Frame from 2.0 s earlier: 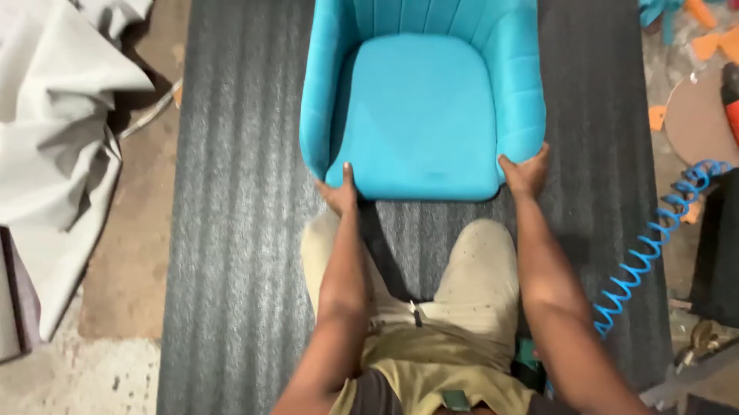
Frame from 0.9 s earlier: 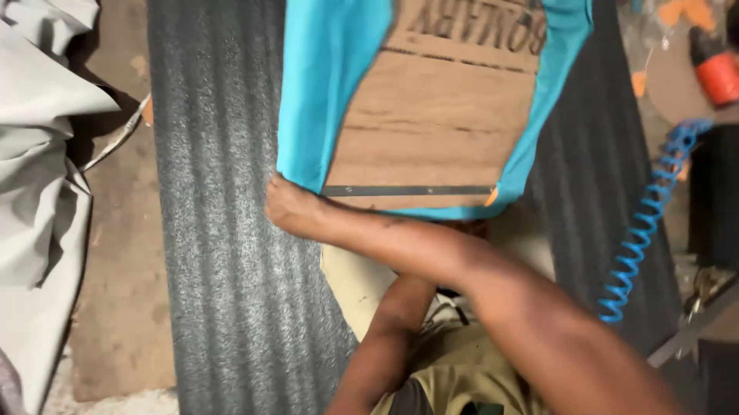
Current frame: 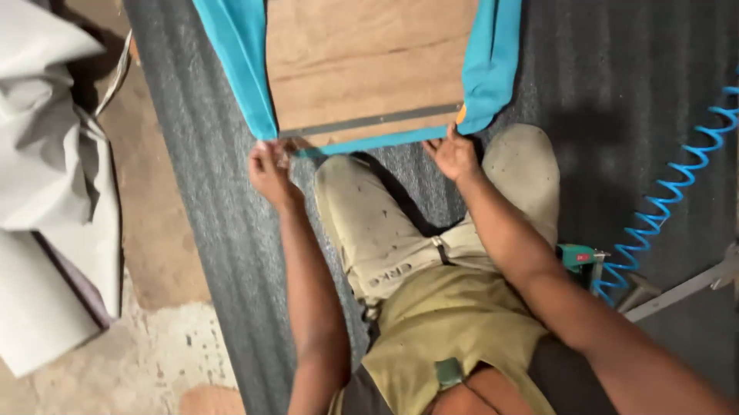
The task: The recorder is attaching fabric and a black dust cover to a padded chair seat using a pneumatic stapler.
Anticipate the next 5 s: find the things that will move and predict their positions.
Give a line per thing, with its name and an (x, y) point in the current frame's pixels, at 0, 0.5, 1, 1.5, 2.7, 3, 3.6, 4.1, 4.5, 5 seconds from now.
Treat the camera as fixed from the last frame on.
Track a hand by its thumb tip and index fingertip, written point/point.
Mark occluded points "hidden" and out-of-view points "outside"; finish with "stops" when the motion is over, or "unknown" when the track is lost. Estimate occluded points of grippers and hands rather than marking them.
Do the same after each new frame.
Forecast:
turquoise padded chair seat with plywood base: (367, 52) (359, 45) (410, 102) (401, 96) (380, 132) (349, 115) (377, 114) (381, 108) (397, 103) (405, 86)
green pneumatic stapler: (580, 263) (580, 263) (580, 263) (580, 263) (580, 263) (558, 278) (542, 48) (506, 33) (509, 27) (509, 26)
left hand: (264, 145)/(269, 147) (298, 148)/(293, 144) (318, 252)/(301, 240) (396, 8)/outside (440, 59)/(461, 39) (446, 70)/(455, 48) (462, 65)/(472, 37) (469, 70)/(470, 42) (464, 63)/(461, 43) (263, 4)/outside
right hand: (451, 125)/(444, 120) (451, 114)/(450, 108) (496, 208)/(489, 205) unknown

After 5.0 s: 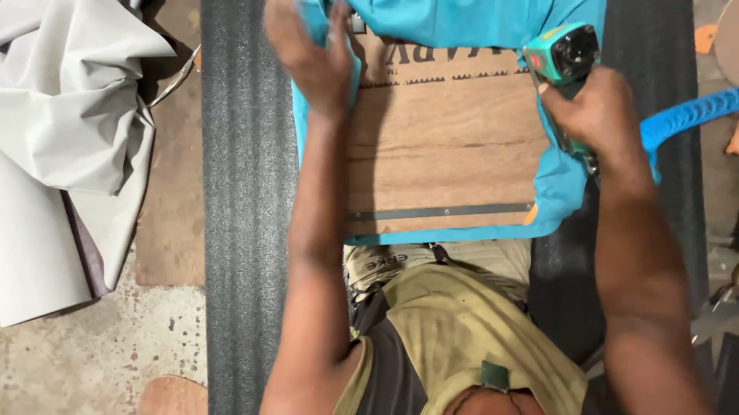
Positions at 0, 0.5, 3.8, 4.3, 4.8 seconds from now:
turquoise padded chair seat with plywood base: (445, 110) (440, 111) (430, 179) stops
green pneumatic stapler: (566, 75) (554, 74) (565, 295) stops
left hand: (339, 7)/outside (353, 25)/(354, 13) (231, 191)/(232, 201) (208, 189)/(211, 192) (273, 174)/(280, 175)

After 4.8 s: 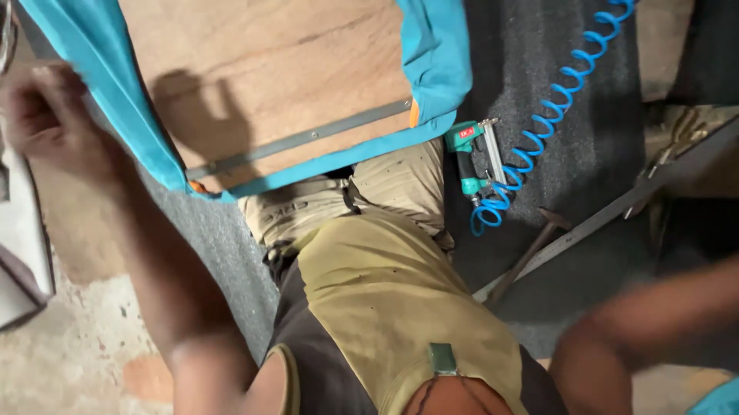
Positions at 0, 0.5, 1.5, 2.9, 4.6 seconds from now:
black dust cover fabric sheet: hidden (491, 84) (318, 80) (339, 40) (284, 89)
left hand: (51, 75)/(72, 77) (354, 163)/(308, 31) (120, 54)/(40, 37) outside outside
right hand: (633, 123)/(636, 121) (279, 239)/(280, 232) (388, 37)/outside outside unknown

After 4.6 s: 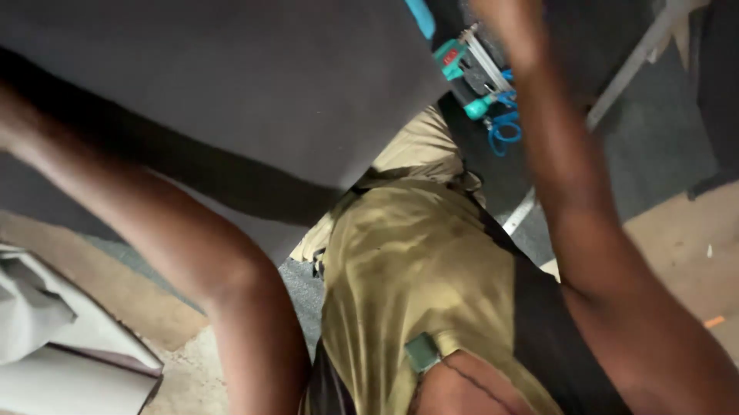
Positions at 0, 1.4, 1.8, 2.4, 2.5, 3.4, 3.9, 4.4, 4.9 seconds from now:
green pneumatic stapler: (468, 71) hidden outside outside outside outside outside outside outside
black dust cover fabric sheet: (231, 98) hidden (216, 45) (266, 27) (258, 21) (227, 31) (221, 41) (222, 39) (216, 43)

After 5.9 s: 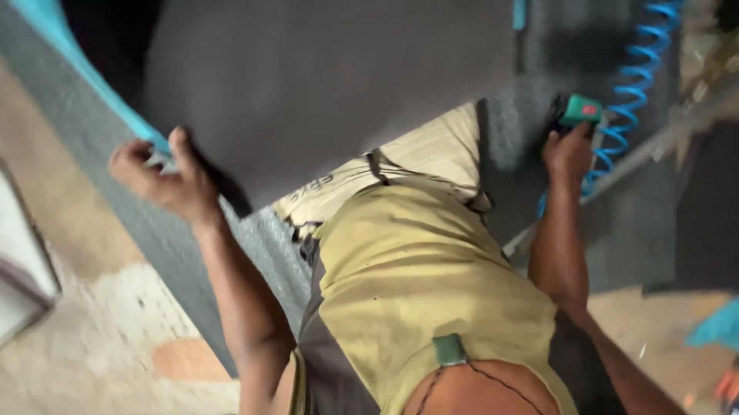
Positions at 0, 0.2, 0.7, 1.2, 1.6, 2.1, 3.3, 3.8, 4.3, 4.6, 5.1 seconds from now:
green pneumatic stapler: (577, 121) (606, 106) (606, 106) (606, 106) (606, 106) (606, 106) (606, 106) (606, 106) (606, 106) (606, 106) (593, 103)
black dust cover fabric sheet: (323, 75) (343, 73) (350, 72) (346, 81) (338, 79) (332, 93) (302, 106) (298, 60) (276, 38) (288, 90) (334, 99)
left hand: (173, 128)/(139, 142) (185, 131)/(172, 151) (215, 154)/(184, 136) (209, 178)/(218, 173) (190, 186)/(177, 192) (227, 175)/(218, 183) (238, 163)/(159, 153) (307, 149)/(344, 117) (319, 165)/(330, 129) (330, 165)/(346, 136) (343, 164)/(359, 133)
right hand: (555, 124)/(592, 114) (557, 26)/(558, 21) (519, 13)/(533, 12) (529, 34)/(535, 38) (568, 39)/(584, 43) (524, 61)/(534, 64) (515, 71)/(523, 71) unknown

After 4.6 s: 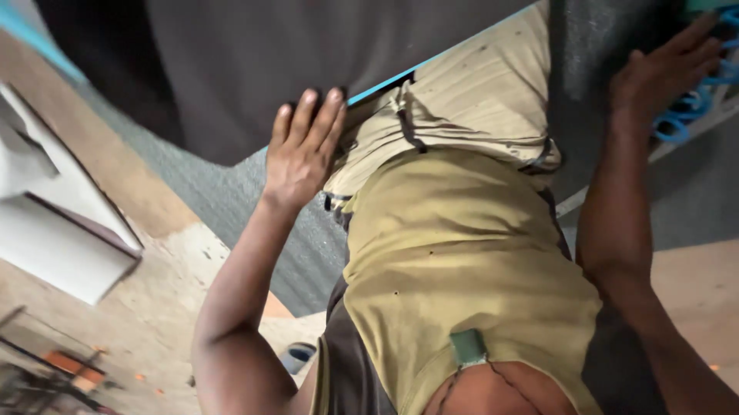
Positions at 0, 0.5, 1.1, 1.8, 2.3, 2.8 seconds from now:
green pneumatic stapler: (710, 17) (678, 29) (55, 250) outside (58, 279) (404, 185)
black dust cover fabric sheet: (266, 58) (318, 64) (326, 56) (317, 54) (309, 65) (218, 78)
left hand: (326, 139)/(340, 104) (338, 139)/(351, 105) (340, 142)/(344, 106) (306, 147)/(286, 129) (294, 163)/(277, 149) (391, 103)/(397, 21)
right hand: (633, 56)/(702, 25) (684, 46)/(721, 19) (402, 144)/(419, 135) (361, 162)/(371, 137) (395, 168)/(369, 117) (503, 159)/(522, 127)

